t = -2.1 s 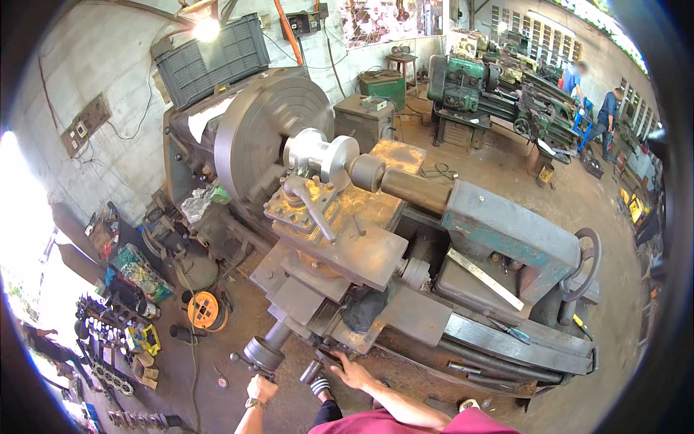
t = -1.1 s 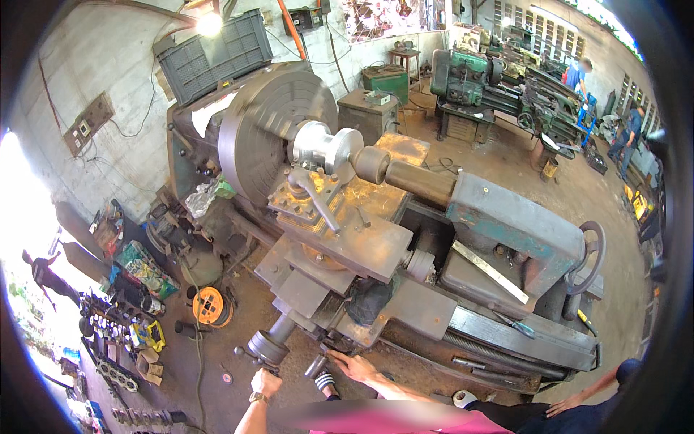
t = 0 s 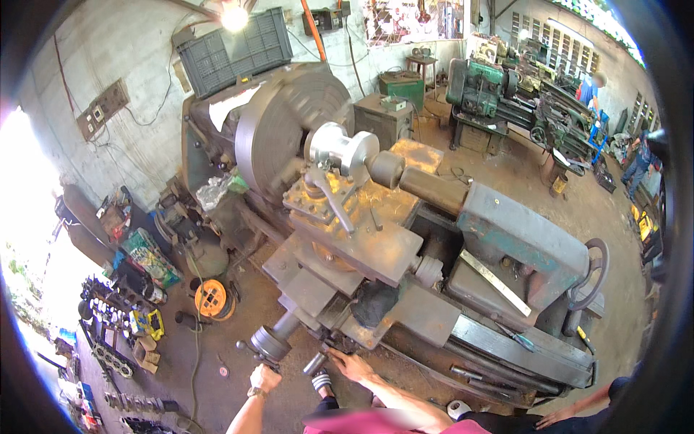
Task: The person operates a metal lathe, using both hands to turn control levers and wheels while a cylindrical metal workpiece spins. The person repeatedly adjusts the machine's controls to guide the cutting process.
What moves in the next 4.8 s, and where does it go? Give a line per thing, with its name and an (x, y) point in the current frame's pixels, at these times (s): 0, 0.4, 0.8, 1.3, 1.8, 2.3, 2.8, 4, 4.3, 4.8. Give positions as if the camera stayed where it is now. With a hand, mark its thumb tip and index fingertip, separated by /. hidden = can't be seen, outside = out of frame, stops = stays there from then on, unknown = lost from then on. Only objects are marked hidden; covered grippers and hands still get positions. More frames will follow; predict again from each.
carriage handwheel with steel handle: (332, 353) (333, 352) (334, 353) (349, 363) (349, 363) (342, 356) stops
right hand: (336, 361)/(331, 349) (334, 359)/(329, 348) (334, 359)/(331, 347) (335, 383)/(326, 360) (534, 360)/(569, 289) (355, 369)/(363, 368) (352, 368)/(360, 361) (346, 366)/(355, 364) (346, 364)/(358, 362) (344, 363)/(351, 359)

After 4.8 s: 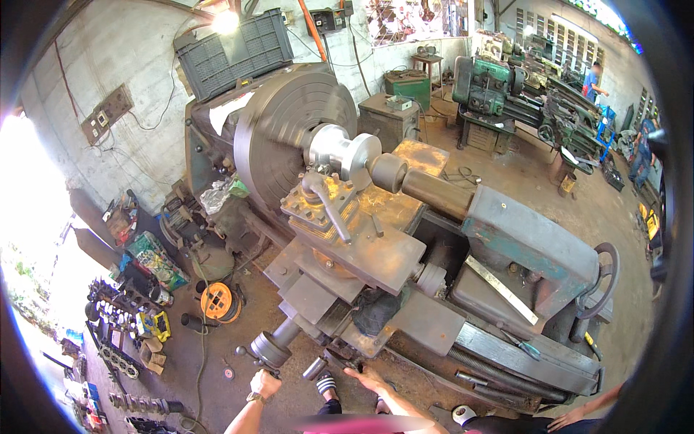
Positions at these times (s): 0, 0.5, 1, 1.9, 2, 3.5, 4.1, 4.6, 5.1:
right hand: (346, 370)/(354, 365) (346, 372)/(358, 369) (347, 373)/(357, 370) (346, 371)/(358, 367) (344, 371)/(360, 368) (335, 364)/(344, 366) stops

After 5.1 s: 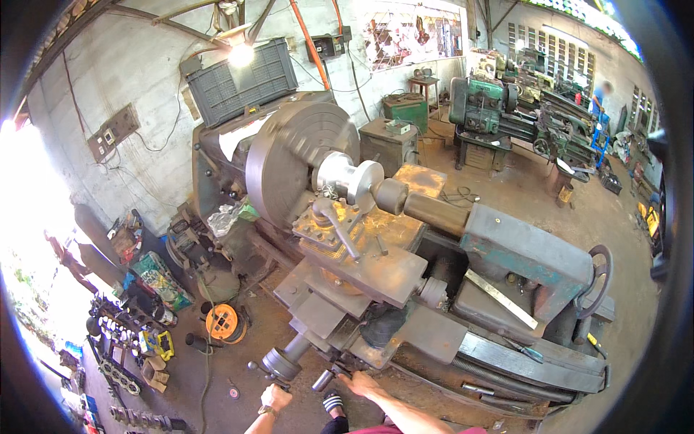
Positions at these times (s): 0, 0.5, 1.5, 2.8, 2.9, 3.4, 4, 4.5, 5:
cross-slide ball crank with dial: (273, 372) (274, 370) (289, 366) (290, 365) (289, 366) (280, 370) stops
left hand: (287, 394)/(281, 393) (291, 393)/(285, 393) (296, 391)/(295, 391) (297, 390)/(296, 390) (295, 390)/(294, 391) (293, 393)/(289, 392) (286, 394)/(281, 392) stops
right hand: (340, 376)/(354, 382) (340, 375)/(358, 380) (347, 377)/(360, 373) (355, 373)/(365, 362) (354, 374)/(365, 364) (344, 373)/(363, 380) (339, 376)/(353, 383) stops

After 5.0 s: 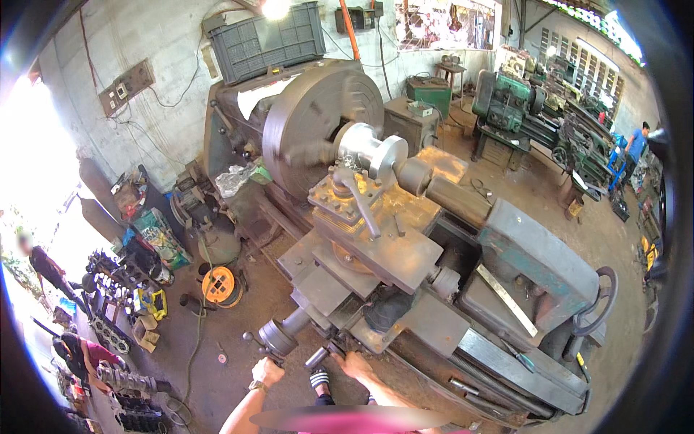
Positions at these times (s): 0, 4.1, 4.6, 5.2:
right hand: (334, 356)/(347, 360) (335, 357)/(334, 348) stops

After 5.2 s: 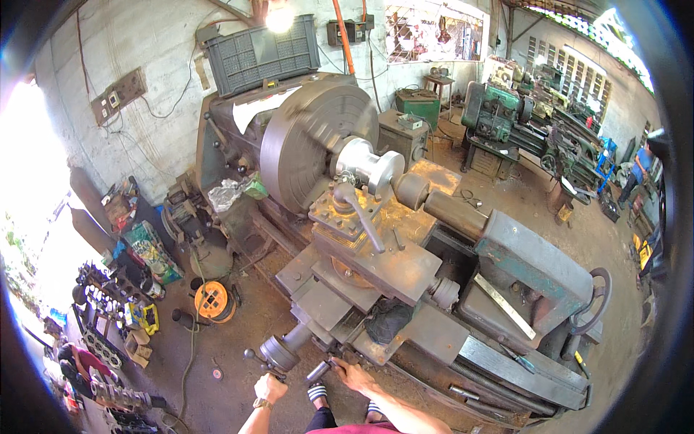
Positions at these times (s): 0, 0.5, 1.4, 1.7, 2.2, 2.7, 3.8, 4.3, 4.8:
cross-slide ball crank with dial: (271, 360) (275, 362) (290, 366) (287, 367) (275, 365) (264, 363) stops
left hand: (281, 384)/(275, 383) (285, 386)/(279, 385) (299, 390)/(292, 387) (299, 391)/(289, 389) (284, 387)/(280, 382) (278, 387)/(273, 384) stops
right hand: (336, 367)/(335, 358) (336, 365)/(335, 356) (339, 364)/(338, 357) (338, 363)/(338, 355) (366, 380)/(371, 378) (356, 386)/(363, 373) (354, 383)/(357, 372) (356, 389)/(359, 374) (355, 383)/(360, 372)

